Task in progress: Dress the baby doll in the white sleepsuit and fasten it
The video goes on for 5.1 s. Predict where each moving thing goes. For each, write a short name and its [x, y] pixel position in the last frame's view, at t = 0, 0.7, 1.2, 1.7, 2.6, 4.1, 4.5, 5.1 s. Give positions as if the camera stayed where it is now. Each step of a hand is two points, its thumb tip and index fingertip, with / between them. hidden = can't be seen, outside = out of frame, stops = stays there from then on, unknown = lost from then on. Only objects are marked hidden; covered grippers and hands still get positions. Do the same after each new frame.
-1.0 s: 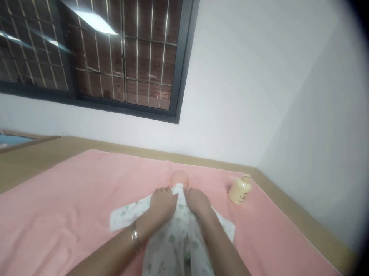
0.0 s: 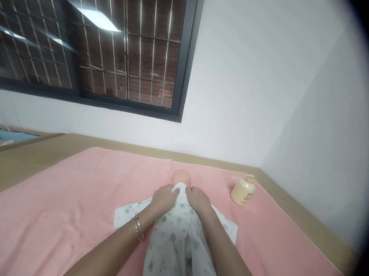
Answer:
white patterned baby sleepsuit: [179, 229] [179, 229] [179, 230] [183, 238] [166, 221] [166, 219] stops
left hand: [178, 188]/[173, 192] [178, 188]/[174, 191] [178, 188]/[174, 192] [193, 208]/[191, 202] [207, 246]/[210, 232] [206, 249]/[209, 236] unknown
right hand: [189, 187]/[189, 195] [188, 186]/[189, 193] [188, 186]/[189, 193] [195, 181]/[192, 188] [170, 207]/[163, 196] [170, 207]/[162, 199] [172, 203]/[164, 196] [172, 209]/[164, 201]

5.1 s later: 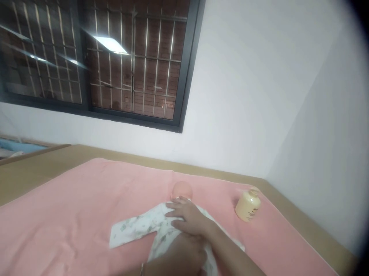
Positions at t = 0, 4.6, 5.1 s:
white patterned baby sleepsuit: [168, 236] [170, 271] [170, 271]
left hand: [209, 269]/[206, 261] [165, 179]/[179, 179] [176, 184]/[190, 181]
right hand: [173, 225]/[165, 217] [157, 221]/[164, 188] [168, 211]/[175, 181]

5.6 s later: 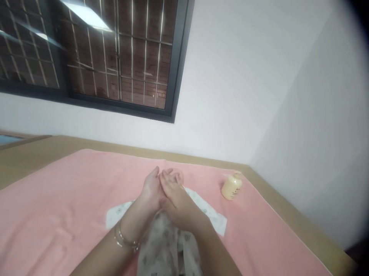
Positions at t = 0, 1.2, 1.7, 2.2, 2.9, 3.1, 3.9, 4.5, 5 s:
white patterned baby sleepsuit: [167, 235] [165, 227] [165, 221] [165, 220] [170, 222] [171, 221] [169, 225] [171, 221] [172, 220]
left hand: [161, 168]/[173, 168] [159, 185]/[159, 193] [159, 187]/[159, 194] unknown
right hand: [159, 196]/[160, 174] [167, 211]/[161, 196] [166, 207]/[159, 195] [163, 214]/[156, 202] [168, 203]/[161, 198] [173, 199]/[167, 191] [168, 214]/[163, 200] [178, 198]/[181, 197] [180, 191]/[182, 195]

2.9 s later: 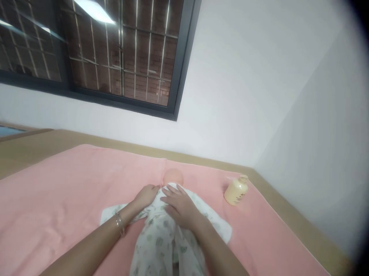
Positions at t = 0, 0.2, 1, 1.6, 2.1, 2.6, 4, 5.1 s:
left hand: [159, 186]/[160, 195] [159, 186]/[159, 195] [160, 185]/[159, 194] [166, 183]/[163, 192] [170, 189]/[167, 194] [175, 196]/[172, 194] [175, 189]/[167, 192] [169, 193]/[167, 197]
right hand: [166, 206]/[159, 200] [172, 203]/[166, 193] [165, 220]/[161, 203] [177, 201]/[180, 199] [180, 193]/[182, 197] [180, 184]/[181, 192] stops

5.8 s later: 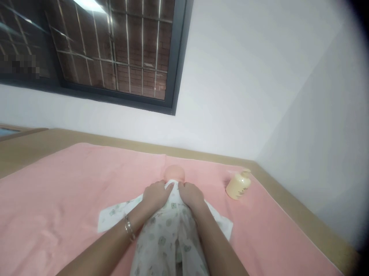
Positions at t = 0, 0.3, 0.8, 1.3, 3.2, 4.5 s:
white patterned baby sleepsuit: [171, 227] [171, 228] [170, 228] [170, 227] [170, 219] [171, 226]
left hand: [172, 182]/[167, 188] [172, 182]/[167, 188] [172, 182]/[167, 188] [172, 183]/[167, 188] [172, 189]/[168, 191] [175, 191]/[166, 195]

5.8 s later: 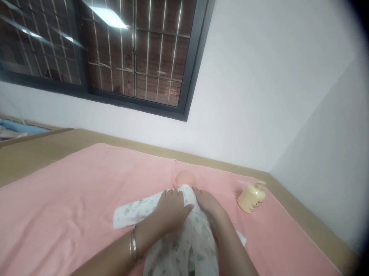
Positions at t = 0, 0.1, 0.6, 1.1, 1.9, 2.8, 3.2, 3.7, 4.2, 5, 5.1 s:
left hand: [191, 204]/[183, 202] [188, 196]/[182, 198] [184, 188]/[178, 193] [184, 188]/[178, 194] [184, 188]/[178, 193] [188, 199]/[183, 196] [185, 187]/[179, 195] [186, 192]/[180, 197] [190, 204]/[187, 202] [188, 195]/[182, 195] [185, 189]/[180, 193]

